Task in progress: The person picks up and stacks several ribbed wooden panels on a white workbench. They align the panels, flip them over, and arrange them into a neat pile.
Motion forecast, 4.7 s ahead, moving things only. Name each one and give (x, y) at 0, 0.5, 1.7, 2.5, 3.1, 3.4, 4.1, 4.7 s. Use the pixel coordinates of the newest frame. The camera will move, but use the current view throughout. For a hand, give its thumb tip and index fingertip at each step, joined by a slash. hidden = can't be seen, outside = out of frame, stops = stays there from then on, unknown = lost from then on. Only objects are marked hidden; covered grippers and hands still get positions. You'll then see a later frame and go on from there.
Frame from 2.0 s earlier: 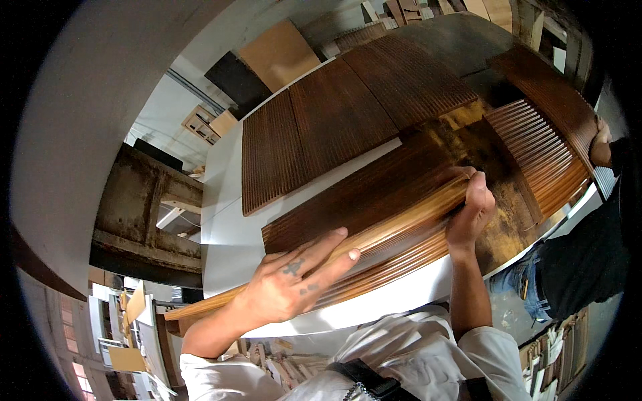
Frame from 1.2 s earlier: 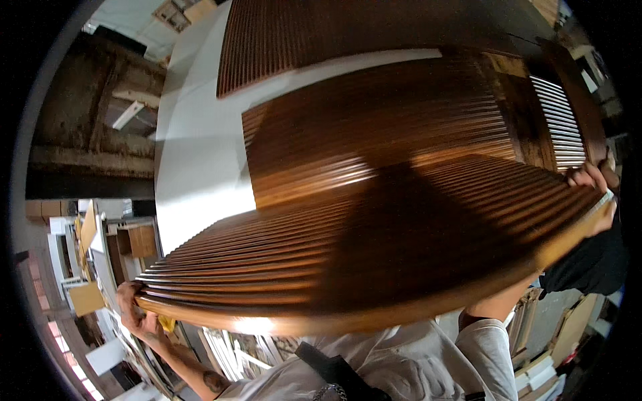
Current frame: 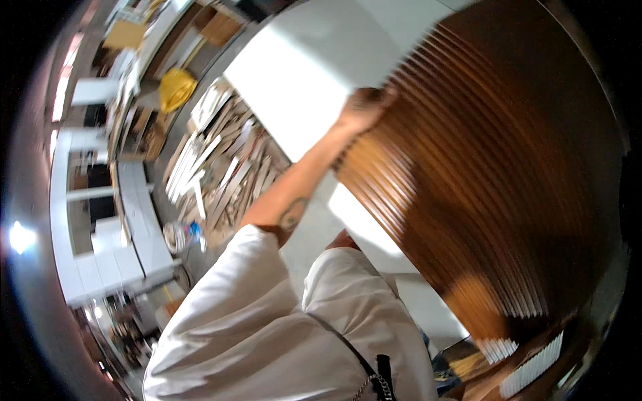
ribbed brown wooden panel: (481, 185) (458, 205) (464, 218) (413, 158) (385, 108) (396, 116) (400, 111) (396, 120)
left hand: (398, 91)/(379, 88) (408, 110)/(394, 104) (361, 156)/(360, 163) (289, 91)/(291, 101) (271, 70)/(265, 83) (264, 65)/(256, 72) (309, 5)/(304, 3) (276, 33)/(272, 32)
right hand: (559, 322)/(565, 318) (553, 311)/(557, 308) (500, 348)/(500, 351) (479, 304)/(472, 312) (461, 254)/(458, 270) (454, 245)/(442, 261) (510, 166)/(514, 176) (455, 243)/(459, 245)

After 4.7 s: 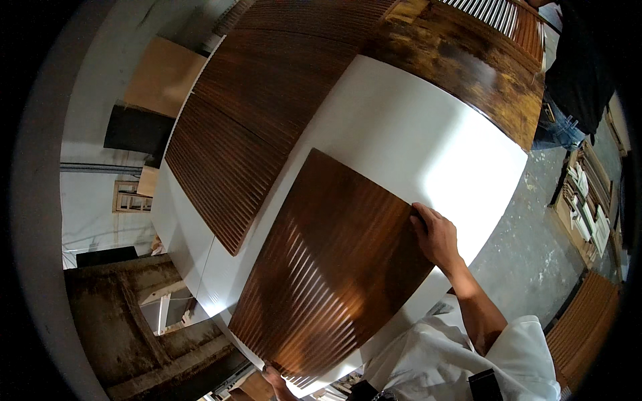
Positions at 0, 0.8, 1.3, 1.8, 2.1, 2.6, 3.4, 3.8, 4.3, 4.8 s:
ribbed brown wooden panel: (326, 273) (321, 273) (339, 271) (334, 269) (331, 268) (361, 261) (338, 283) stops
ribbed brown wooden panel: (213, 175) (213, 175) (213, 175) (213, 175) (213, 175) (213, 175) (213, 175) (219, 161) (213, 168) (222, 208)
left hand: (263, 357)/(263, 358) (252, 349)/(262, 341) (378, 209)/(347, 197) unknown
right hand: (412, 217)/(415, 206) (405, 221)/(416, 213) (425, 218)/(426, 217) (423, 222)/(424, 218) (424, 211)/(427, 207) (447, 137)/(453, 153) (363, 64)/(368, 45) (317, 142)/(318, 123) (273, 182)/(284, 155) (288, 197)/(303, 169)

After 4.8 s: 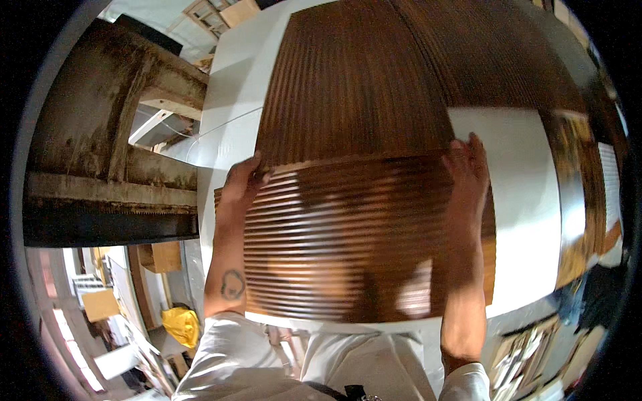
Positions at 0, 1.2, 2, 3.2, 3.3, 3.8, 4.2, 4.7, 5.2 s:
ribbed brown wooden panel: (351, 80) (390, 293) (358, 236) (389, 262) (389, 262) (416, 265) (441, 274) (425, 256) (419, 269)
left hand: (261, 159)/(268, 159) (323, 336)/(307, 336) (413, 282)/(421, 247) (254, 180)/(242, 176) (247, 196)/(236, 195) (229, 252)/(216, 252) (251, 280)/(245, 272) (247, 284)/(249, 274) (234, 282)/(237, 271)
right hand: (462, 143)/(471, 135) (427, 325)/(443, 317) (361, 343)/(387, 341) (477, 335)/(482, 324) (491, 317)/(495, 306) (508, 244)/(502, 236) (506, 273)/(511, 251) (500, 257)/(506, 236) (504, 275)/(502, 260)

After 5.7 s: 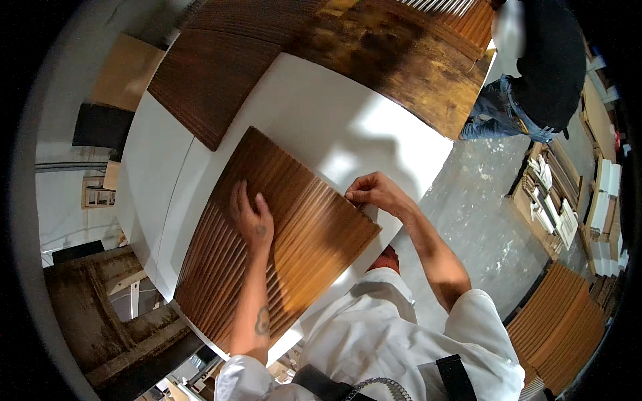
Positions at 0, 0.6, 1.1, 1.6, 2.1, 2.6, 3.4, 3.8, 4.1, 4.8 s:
ribbed brown wooden panel: (269, 246) (268, 230) (269, 224) (271, 216) (272, 210) (269, 208) (258, 208) (249, 225) (249, 244) (252, 253)
left hand: (258, 194)/(244, 182) (265, 174)/(252, 163) (264, 178)/(251, 168) (263, 176)/(251, 166) (265, 176)/(252, 167) (265, 176)/(251, 165) (267, 175)/(254, 163) (266, 177)/(253, 167) (268, 172)/(248, 160) (237, 159)/(234, 153)
right hand: (348, 194)/(348, 197) (355, 190)/(356, 191) (345, 196)/(340, 200) (344, 200)/(347, 199) (340, 195)/(341, 194) (343, 185)/(340, 184) (332, 181)/(331, 180) (295, 129)/(303, 138) (255, 134)/(258, 128) (282, 238)/(283, 210)

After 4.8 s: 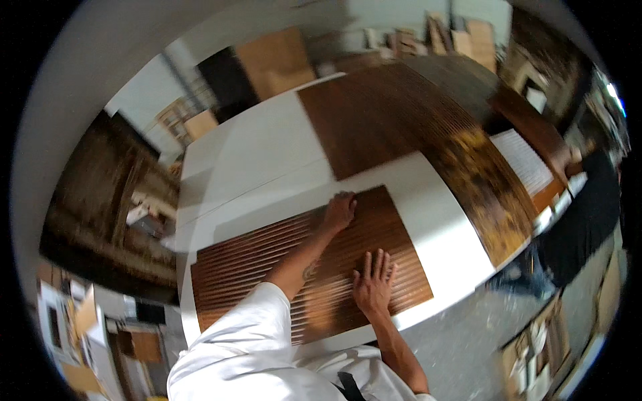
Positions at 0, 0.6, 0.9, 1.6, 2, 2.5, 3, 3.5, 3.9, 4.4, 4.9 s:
ribbed brown wooden panel: (316, 271) (301, 276) (289, 272) (258, 292) (265, 294) (257, 309) (265, 312) (258, 308) (263, 308) (282, 296) (271, 311)
left hand: (353, 200)/(350, 193) (228, 241)/(226, 236) (220, 257)/(214, 248) (223, 350)/(215, 340) (242, 351)/(232, 343) (240, 350)/(222, 352) (242, 341)/(224, 352) (241, 338)/(224, 352) (224, 343)/(209, 338) (226, 347)/(217, 342) (241, 344)/(234, 362)
right hand: (357, 272)/(371, 253) (314, 281)/(327, 264) (308, 283)/(321, 267) (314, 279)/(326, 262) (309, 279)/(323, 261) (270, 337)/(263, 308) (277, 337)/(265, 306) (276, 337)/(264, 307) (297, 323)/(295, 295) (431, 244)/(435, 253) (313, 296)/(311, 272)

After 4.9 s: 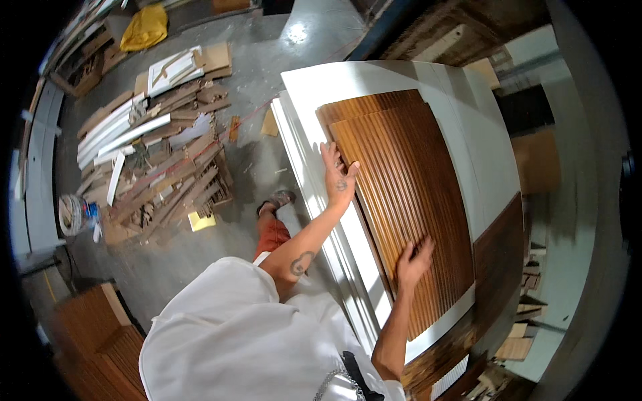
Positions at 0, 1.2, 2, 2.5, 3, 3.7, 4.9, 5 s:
left hand: (359, 162)/(320, 143) (358, 158)/(325, 144) (354, 158)/(322, 145) (355, 155)/(323, 136) (351, 149)/(319, 133) (350, 147)/(327, 134) (348, 146)/(317, 127) (344, 145)/(316, 125)
right hand: (412, 243)/(430, 238) (398, 197)/(412, 186) unknown

